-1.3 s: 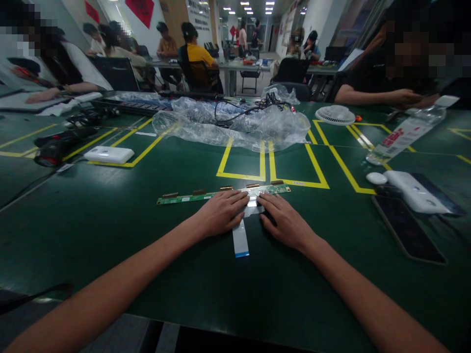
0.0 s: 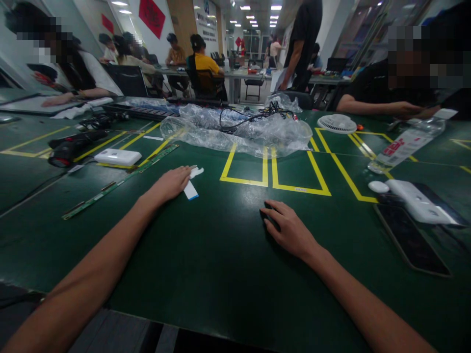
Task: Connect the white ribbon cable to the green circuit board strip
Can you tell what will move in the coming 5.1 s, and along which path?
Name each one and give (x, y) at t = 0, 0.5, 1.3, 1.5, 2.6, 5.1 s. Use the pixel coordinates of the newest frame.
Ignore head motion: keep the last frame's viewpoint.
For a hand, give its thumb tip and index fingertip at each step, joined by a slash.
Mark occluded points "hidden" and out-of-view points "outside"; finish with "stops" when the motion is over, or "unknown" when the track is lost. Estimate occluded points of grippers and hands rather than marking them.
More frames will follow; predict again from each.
green circuit board strip: (125, 180) (125, 180) (133, 177) (135, 176) (232, 196) (231, 196)
white ribbon cable: (189, 183) (236, 224) (240, 228) (240, 228) (238, 228) (237, 229)
left hand: (190, 177)/(193, 170) (242, 214)/(252, 207) unknown

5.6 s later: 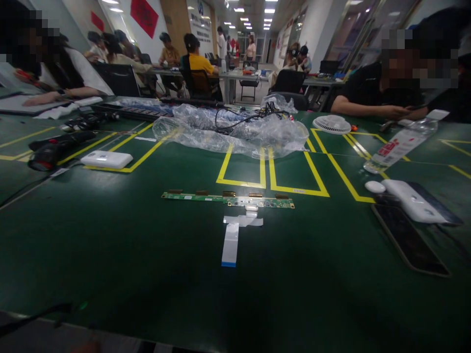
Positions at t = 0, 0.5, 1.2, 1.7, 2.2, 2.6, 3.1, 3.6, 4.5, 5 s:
green circuit board strip: (228, 199) (228, 199) (226, 208) (226, 210) (226, 210) (226, 210) (225, 209) (226, 208) (223, 207) (172, 200)
white ribbon cable: (234, 232) (234, 232) (233, 251) (232, 257) (233, 257) (233, 258) (234, 257) (236, 257) (237, 248) (201, 215)

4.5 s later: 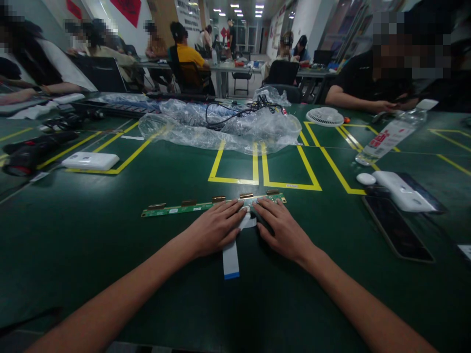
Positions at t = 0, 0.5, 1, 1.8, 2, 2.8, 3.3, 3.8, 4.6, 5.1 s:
green circuit board strip: (214, 205) (158, 201) (92, 197) stops
white ribbon cable: (232, 244) (191, 214) (152, 184) (242, 242) (243, 244) (249, 245) (246, 268) (248, 272) (250, 277) (252, 274)
right hand: (259, 225)/(250, 205) (260, 227)/(251, 213) (260, 227)/(250, 214) (264, 222)/(257, 212) (264, 222)/(257, 209) (267, 219)/(263, 206) (264, 240)/(273, 247) (263, 244)/(275, 251) (273, 234)/(275, 248) (273, 232)/(281, 249)

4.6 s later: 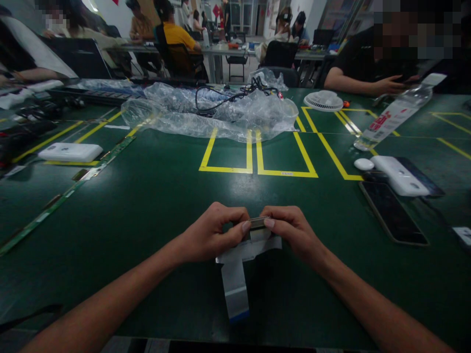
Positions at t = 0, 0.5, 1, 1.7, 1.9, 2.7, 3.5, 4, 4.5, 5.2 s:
white ribbon cable: (236, 267) (240, 263) (241, 260) (242, 262) (242, 262) (242, 263) (242, 263) (245, 265) (225, 249) (234, 240)
left hand: (251, 227)/(241, 240) (251, 228)/(242, 239) (250, 226)/(240, 238) (250, 229)/(242, 239) (250, 229)/(241, 238) (248, 230)/(242, 240) (248, 228)/(241, 239) (249, 229)/(240, 238) (193, 174)/(190, 181) (238, 216)/(243, 198)
right hand: (262, 221)/(265, 236) (263, 218)/(272, 237) (261, 218)/(267, 233) (263, 220)/(271, 236) (262, 219)/(272, 236) (263, 221)/(271, 237) (265, 218)/(267, 236) (261, 217)/(272, 234) (250, 212)/(253, 214) (242, 233)/(243, 205)

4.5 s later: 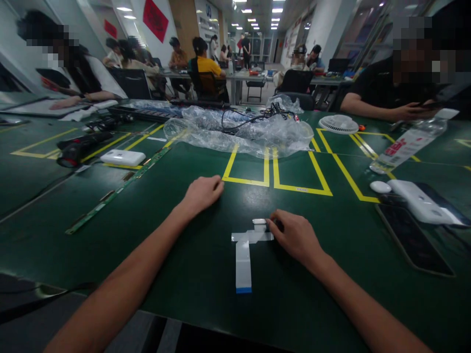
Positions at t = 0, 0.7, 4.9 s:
green circuit board strip: (124, 184) (124, 184) (231, 201)
white ribbon cable: (245, 251) (253, 244) (257, 235)
left hand: (222, 183)/(217, 189) (258, 223)/(263, 208) (263, 224)/(271, 210)
right hand: (269, 220)/(271, 223) (262, 238)/(262, 214) unknown

